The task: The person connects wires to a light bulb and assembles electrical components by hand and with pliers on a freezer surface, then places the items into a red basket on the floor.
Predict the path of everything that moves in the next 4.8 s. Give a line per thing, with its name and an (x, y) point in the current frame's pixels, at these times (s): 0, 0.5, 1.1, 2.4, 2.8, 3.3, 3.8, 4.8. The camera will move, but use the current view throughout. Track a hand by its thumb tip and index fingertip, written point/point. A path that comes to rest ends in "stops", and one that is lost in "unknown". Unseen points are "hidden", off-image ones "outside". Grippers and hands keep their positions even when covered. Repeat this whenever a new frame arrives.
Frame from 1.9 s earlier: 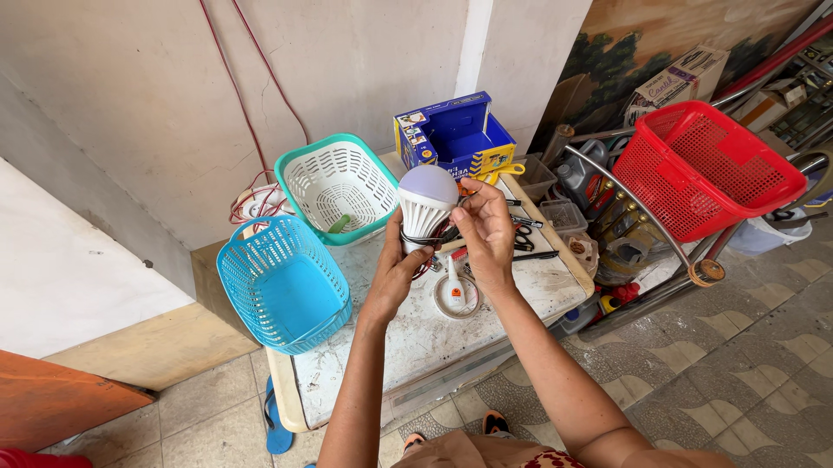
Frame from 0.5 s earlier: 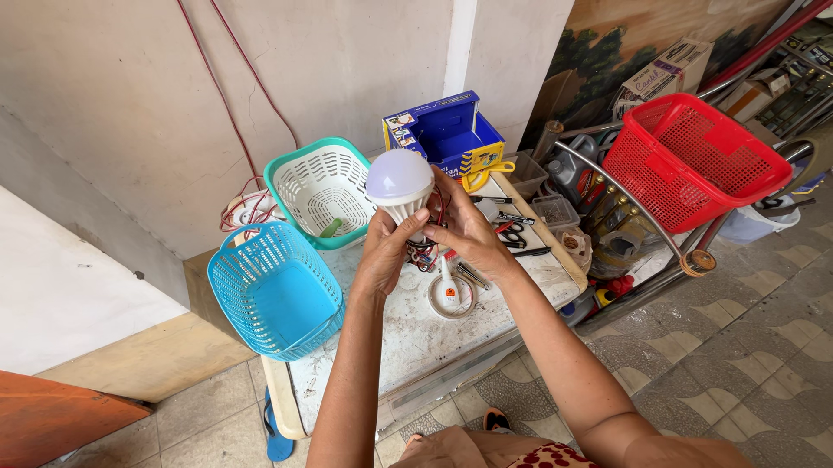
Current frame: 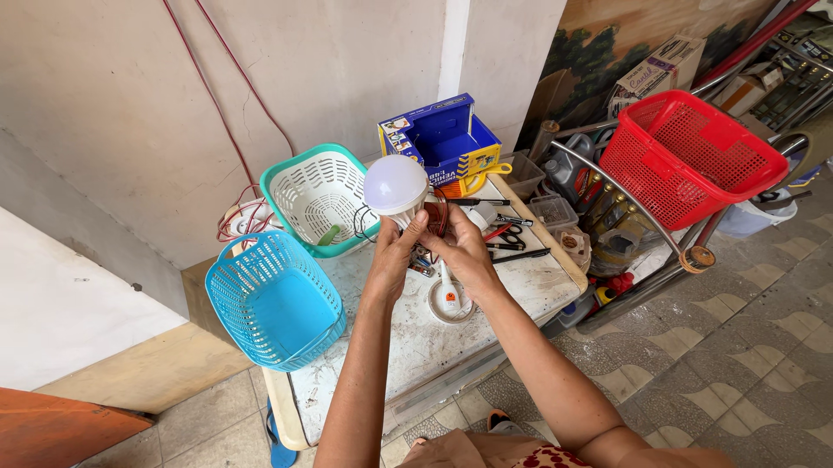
white LED bulb with attached red and black wires: (396, 191) (363, 165) (398, 157) (483, 204) (472, 200) (480, 209) (489, 218) (455, 217)
left hand: (422, 215)/(405, 191) (400, 183)/(382, 174) (418, 171)/(431, 175) (512, 218)/(469, 200) (485, 211)/(467, 201) (483, 233)/(453, 188) (484, 238)/(485, 226) (461, 244)/(437, 215)
right hand: (424, 229)/(430, 206) (474, 203)/(470, 210) (454, 221)/(454, 193) (515, 173)/(494, 173) (504, 192)/(499, 183) (471, 169)/(464, 164) (447, 191)/(444, 193) (456, 205)/(464, 198)

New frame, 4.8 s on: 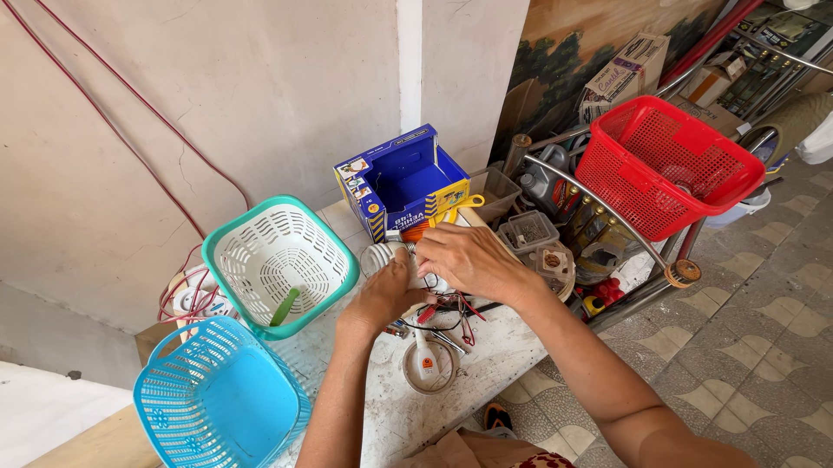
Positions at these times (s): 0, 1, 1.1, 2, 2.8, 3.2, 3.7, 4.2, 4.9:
white LED bulb with attached red and black wires: (427, 269) (405, 242) (411, 249) (396, 229) (438, 255) (388, 233) (419, 257) (444, 261) (448, 272)
left hand: (435, 300)/(407, 267) (417, 272)/(382, 250) (419, 284)/(387, 260) (405, 264)/(369, 245) (432, 295)/(402, 256) (391, 268)/(357, 248) (413, 289)/(390, 252) (396, 248)/(404, 236) (428, 275)/(421, 261)
right hand: (424, 268)/(432, 260) (426, 275)/(432, 273) (424, 282)/(436, 275) (421, 266)/(424, 260) (418, 218)/(419, 221) (411, 271)/(413, 267) (415, 257)/(422, 238) (408, 213)/(420, 228) (397, 222)/(413, 237)

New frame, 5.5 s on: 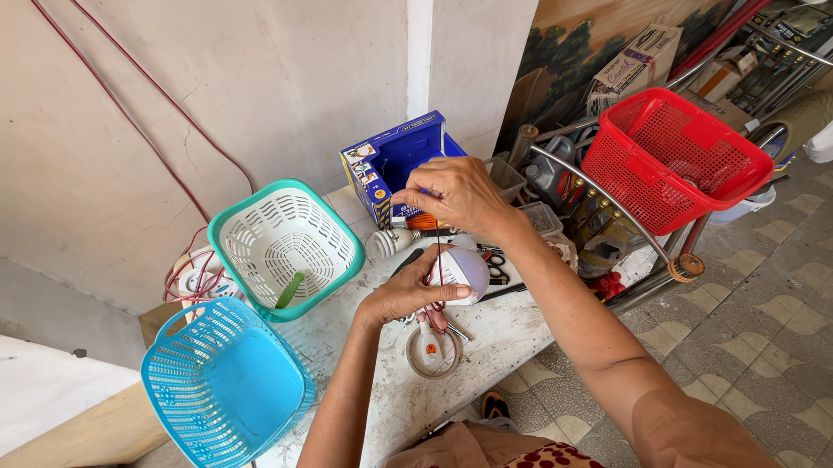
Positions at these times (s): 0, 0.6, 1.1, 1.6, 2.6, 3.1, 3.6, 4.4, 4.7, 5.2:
white LED bulb with attached red and black wires: (457, 276) (431, 256) (377, 232) (373, 225) (402, 218) (386, 225) (384, 221) (408, 218) (411, 216) (390, 203)
left hand: (467, 292)/(456, 251) (435, 267)/(426, 229) (369, 240)/(385, 233) (363, 233)/(377, 221) (409, 221)/(389, 193) (380, 230)/(385, 216) (386, 229)/(379, 207) (421, 236)/(391, 201) (441, 257)/(396, 194) (420, 226)/(372, 181)
right hand: (395, 203)/(418, 201) (419, 182)/(442, 181) (505, 218)/(511, 214) (532, 215)/(537, 213) (416, 251)/(423, 242) (442, 237)/(440, 235) (469, 227)/(464, 220) (427, 248)/(432, 219) (428, 242)/(432, 223) (438, 239)/(442, 234)

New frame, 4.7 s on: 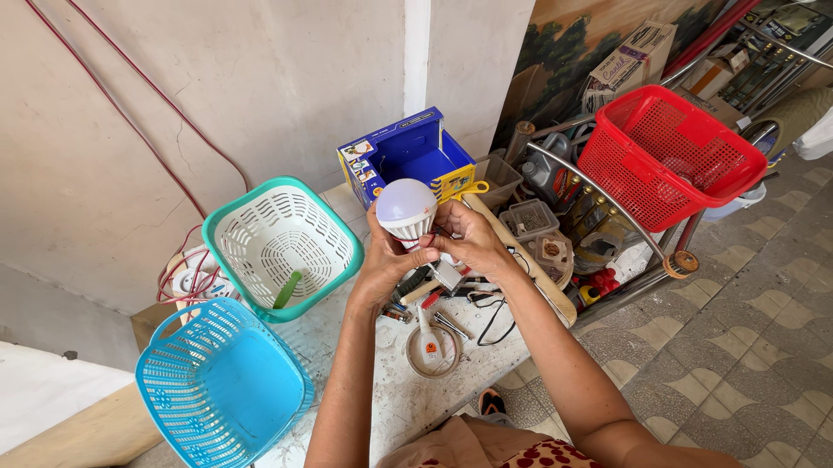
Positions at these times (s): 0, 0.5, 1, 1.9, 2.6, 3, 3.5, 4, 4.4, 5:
white LED bulb with attached red and black wires: (406, 212) (384, 199) (397, 215) (395, 211) (374, 183) (382, 172) (297, 180) (244, 182) (311, 189) (337, 195)
left hand: (437, 254)/(391, 190) (415, 223)/(366, 176) (418, 236)/(378, 194) (397, 221)/(378, 196) (408, 217)/(364, 165) (415, 209)/(384, 169) (336, 197)/(330, 175) (279, 200)/(286, 183) (328, 211)/(355, 199) (377, 210)/(375, 195)
right hand: (424, 239)/(428, 219) (434, 235)/(438, 230) (427, 238)/(432, 227) (448, 202)/(451, 202) (448, 226)/(432, 214) (425, 251)/(410, 227) (424, 271)/(417, 257) (483, 233)/(485, 226) (388, 248)/(386, 234) (423, 209)/(421, 200)

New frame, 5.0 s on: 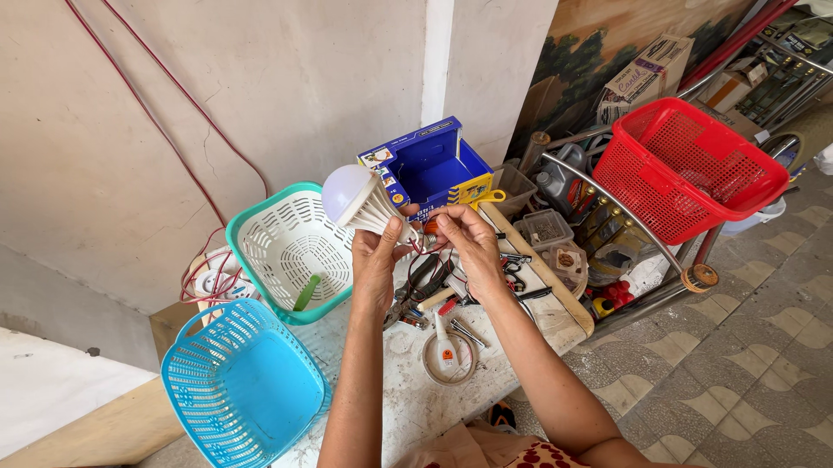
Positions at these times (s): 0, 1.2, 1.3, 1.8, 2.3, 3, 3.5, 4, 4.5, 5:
white LED bulb with attached red and black wires: (359, 202) (374, 216) (386, 222) (369, 191) (377, 206) (424, 217) (417, 230) (401, 246) (309, 215) (333, 208)
left hand: (398, 217)/(396, 202) (419, 228)/(404, 207) (430, 228)/(417, 208) (412, 200)/(407, 186) (420, 220)/(412, 210) (461, 241)/(445, 221) (440, 266)/(431, 256) (437, 277)/(420, 237) (363, 227)/(359, 227) (385, 227)/(376, 224)
right hand: (443, 217)/(441, 209) (441, 235)/(440, 223) (454, 227)/(451, 217) (501, 234)/(483, 225) (477, 258)/(474, 257) (463, 198)/(448, 187) (408, 247)/(418, 190) (413, 244)/(398, 188) (414, 273)/(407, 279) (437, 269)/(420, 237)

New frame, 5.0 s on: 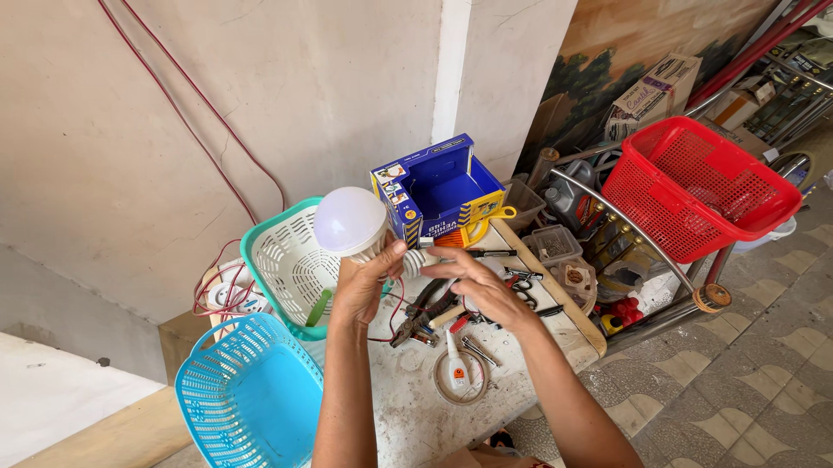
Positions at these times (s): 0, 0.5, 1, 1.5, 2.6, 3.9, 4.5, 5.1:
white LED bulb with attached red and black wires: (353, 225) (384, 239) (412, 256) (405, 254) (358, 219) (410, 235) (420, 245) (409, 240)
left hand: (404, 245)/(394, 241) (427, 269)/(417, 251) (440, 292)/(437, 276) (441, 284)/(436, 254) (401, 245)/(394, 233) (444, 274)/(446, 255) (459, 279)/(450, 248) (451, 270)/(446, 250)
right hand: (452, 286)/(435, 254) (460, 272)/(463, 265) (485, 237)/(468, 235) (464, 242)/(458, 238) (452, 280)/(450, 277) (449, 242)/(452, 241) (475, 231)/(470, 222) (450, 258)/(449, 255)

